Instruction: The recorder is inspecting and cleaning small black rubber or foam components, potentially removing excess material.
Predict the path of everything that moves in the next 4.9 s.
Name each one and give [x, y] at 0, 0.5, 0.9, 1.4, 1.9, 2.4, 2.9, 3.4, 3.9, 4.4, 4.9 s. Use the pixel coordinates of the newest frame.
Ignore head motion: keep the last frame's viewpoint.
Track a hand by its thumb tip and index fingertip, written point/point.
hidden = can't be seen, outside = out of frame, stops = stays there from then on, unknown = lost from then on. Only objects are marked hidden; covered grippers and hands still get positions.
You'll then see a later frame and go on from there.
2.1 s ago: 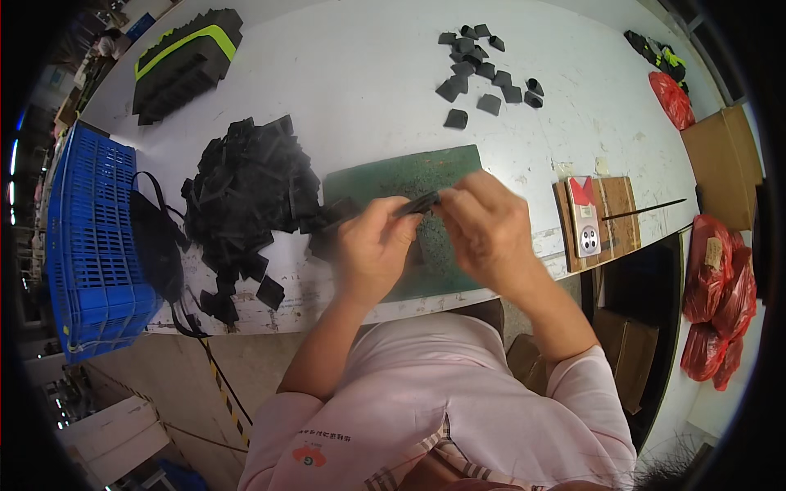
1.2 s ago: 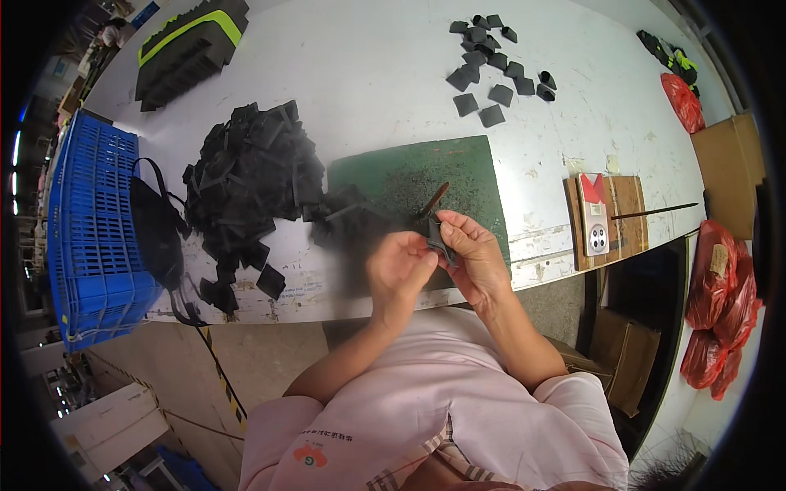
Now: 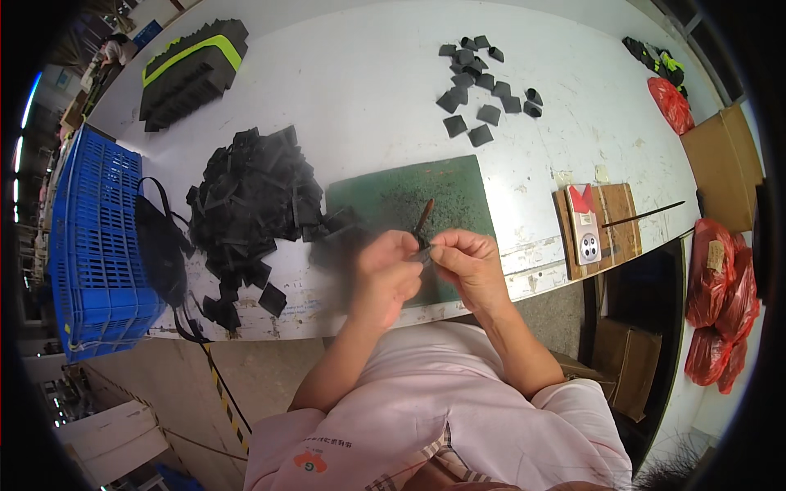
small black rubber sleeve: [425, 252] [420, 209] [428, 206] [403, 214] [447, 168] [544, 133] stops
small black rubber sleeve: hidden hidden hidden hidden hidden [403, 266] [411, 266] [410, 239] [434, 245] [424, 219] [417, 208]
left hand: [415, 268]/[415, 249] [394, 208]/[400, 183] [426, 211]/[423, 185] [367, 207]/[373, 202] [373, 238]/[366, 230] [388, 266]/[389, 263] [391, 259]/[394, 260] [400, 260]/[396, 253] [415, 245]/[412, 234] [399, 208]/[408, 198] [407, 205]/[399, 175]
right hand: [435, 246]/[435, 248] [434, 169]/[435, 201] [438, 218]/[447, 190] [432, 217]/[438, 203] [460, 169]/[462, 172] [415, 263]/[414, 252] [427, 276]/[427, 266] [418, 261]/[413, 245] [447, 233]/[451, 251] [435, 193]/[440, 219] [432, 199]/[432, 210]

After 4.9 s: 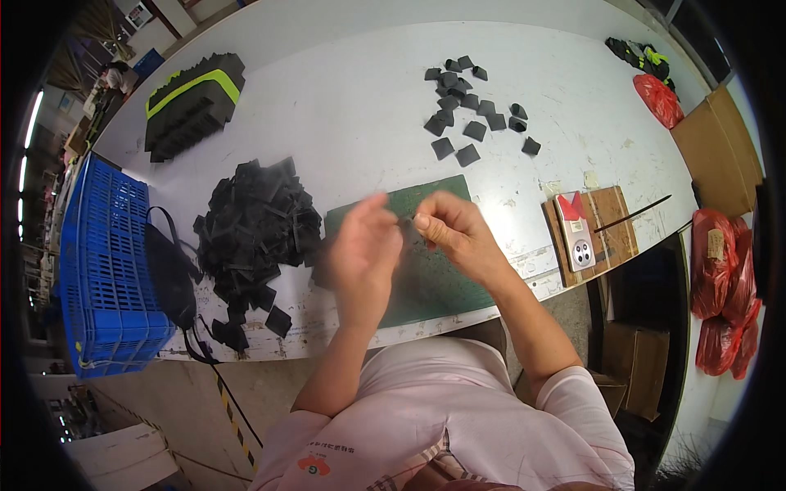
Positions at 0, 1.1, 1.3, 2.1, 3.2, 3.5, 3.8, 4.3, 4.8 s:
small black rubber sleeve: [409, 228] [440, 224] [536, 96] [497, 136] stops
small black rubber sleeve: hidden hidden hidden [402, 274] [455, 251] [432, 261] [421, 231] [414, 239] [406, 240]
left hand: [393, 226]/[385, 199] [398, 237]/[396, 238] [353, 255]/[345, 247] [371, 271]/[379, 274] [415, 259]/[414, 252] [398, 262]/[401, 253] [384, 228]/[391, 213] [405, 230]/[409, 223] [368, 235]/[373, 229]
right hand: [416, 219]/[418, 229] [433, 231]/[444, 230] [508, 123]/[478, 152] [417, 284]/[405, 269] [439, 257]/[439, 251] [428, 252]/[432, 266] [417, 206]/[425, 230] [402, 260]/[418, 222] [414, 240]/[418, 230]

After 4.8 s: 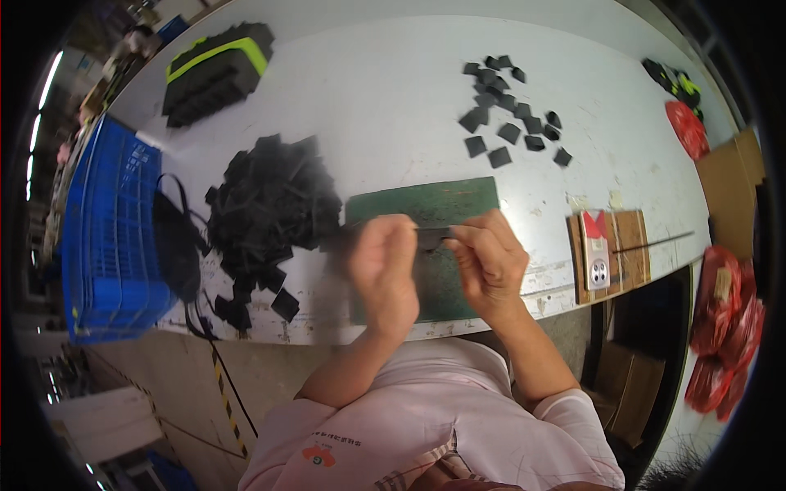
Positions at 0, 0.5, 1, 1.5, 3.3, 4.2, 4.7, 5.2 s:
small black rubber sleeve: [432, 237] [547, 154] stops
small black rubber sleeve: hidden [359, 258] [389, 264] [409, 281] [446, 236] [438, 231] [440, 231] [448, 229]
left hand: [403, 230]/[409, 224] [363, 261]/[352, 246] [385, 267]/[385, 256] [408, 288]/[408, 289] [432, 224]/[428, 203] [422, 237]/[427, 220] [438, 249]/[444, 238] [436, 229]/[434, 224]
right hand: [448, 241]/[455, 232] [469, 258]/[463, 268] [401, 280]/[406, 259] [431, 289]/[410, 254] [457, 219]/[457, 238] [454, 239]/[461, 232] stops

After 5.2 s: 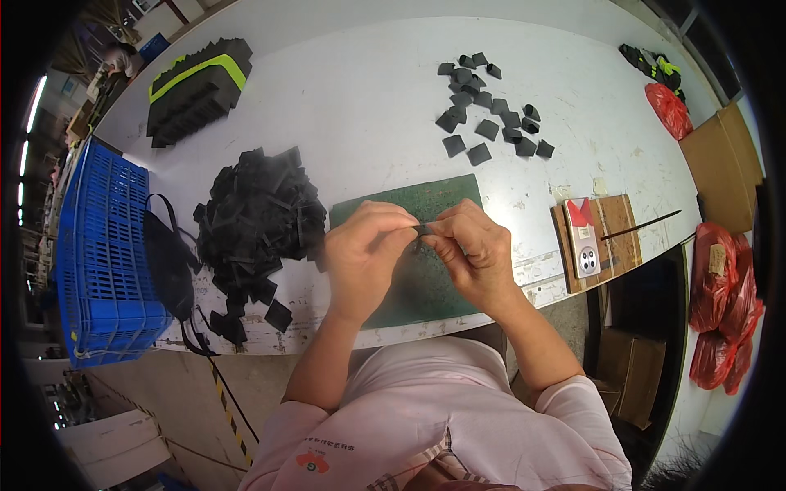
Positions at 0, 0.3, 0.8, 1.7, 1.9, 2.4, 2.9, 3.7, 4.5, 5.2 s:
small black rubber sleeve: [422, 230] [456, 220] [432, 253] [487, 132] stops
small black rubber sleeve: [384, 246] [384, 246] [384, 246] [396, 246] [408, 257] [419, 268] [416, 266] [422, 228] [412, 233] [426, 227]
left hand: [411, 230]/[408, 225] [388, 258]/[374, 219] [417, 270]/[413, 264] [402, 262]/[394, 250] [399, 269]/[402, 264] [396, 266]/[405, 271] [420, 281]/[420, 279] [395, 232]/[396, 219] [395, 222]/[395, 217] [405, 239]/[399, 215]
right hand: [430, 241]/[438, 236] [466, 236]/[473, 242] [433, 274]/[434, 283] [465, 241]/[463, 244] [418, 278]/[419, 283] [439, 287]/[433, 268] [424, 288]/[428, 269] [428, 196]/[437, 224] [410, 250]/[426, 220] [435, 237]/[438, 226]

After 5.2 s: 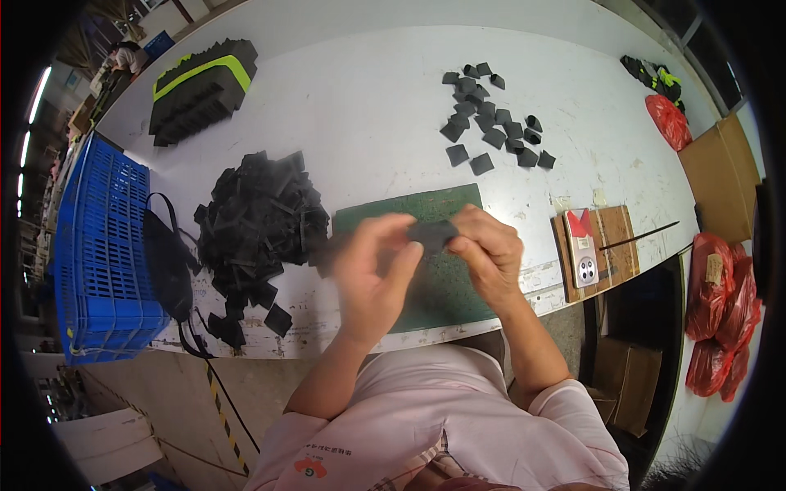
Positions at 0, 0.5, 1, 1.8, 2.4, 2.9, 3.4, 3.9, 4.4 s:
small black rubber sleeve: [431, 233] [422, 240] [506, 162] [513, 142] stops
small black rubber sleeve: hidden hidden hidden [396, 279] [402, 271] [402, 279] [409, 281] [403, 278] [416, 269]
left hand: [412, 245]/[407, 221] [406, 245]/[404, 241] [396, 255]/[391, 255] [379, 283]/[376, 273] [393, 284]/[392, 284] [400, 290]/[400, 292] [407, 291]/[406, 291] [400, 287]/[402, 288] [403, 273]/[398, 267]
right hand: [440, 243]/[444, 233] [429, 248]/[435, 234] [480, 182]/[473, 192] [403, 269]/[400, 268] [407, 283]/[411, 271] [410, 290]/[410, 285] [417, 284]/[419, 284] [408, 298]/[410, 285] [423, 276]/[421, 265]

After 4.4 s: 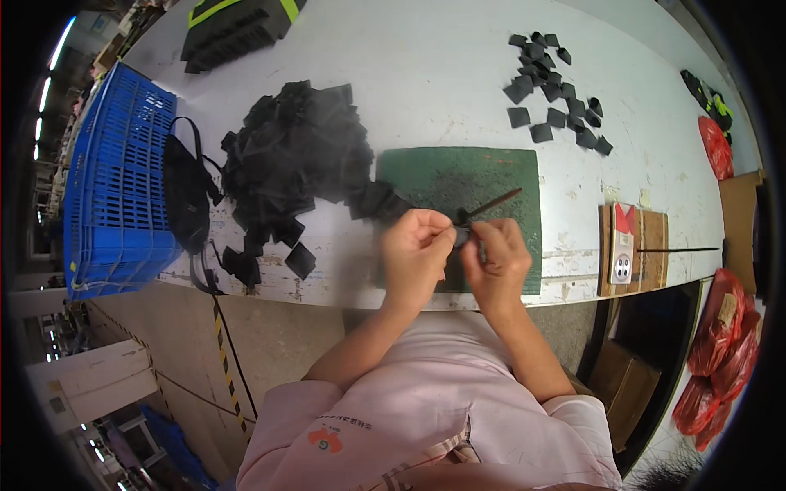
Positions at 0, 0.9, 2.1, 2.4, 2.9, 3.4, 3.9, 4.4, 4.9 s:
small black rubber sleeve: [461, 230] [477, 205] [469, 202] [466, 196] [589, 94] [577, 110] stops
small black rubber sleeve: hidden hidden hidden hidden hidden [416, 217] [443, 232] [450, 237] [469, 240]
left hand: [451, 231]/[446, 224] [475, 192]/[475, 179] [466, 202]/[464, 194] [455, 187]/[457, 184] [395, 205]/[391, 201] [392, 217]/[392, 208] [428, 225]/[430, 226] [435, 235]/[438, 230] [452, 237]/[451, 222]
right hand: [470, 238]/[472, 226] [509, 183]/[510, 210] [497, 208]/[499, 193] [496, 204]/[502, 193] [597, 119]/[561, 126] [427, 242]/[442, 221] [452, 249]/[462, 247] [454, 247]/[460, 236] [490, 238]/[487, 240]

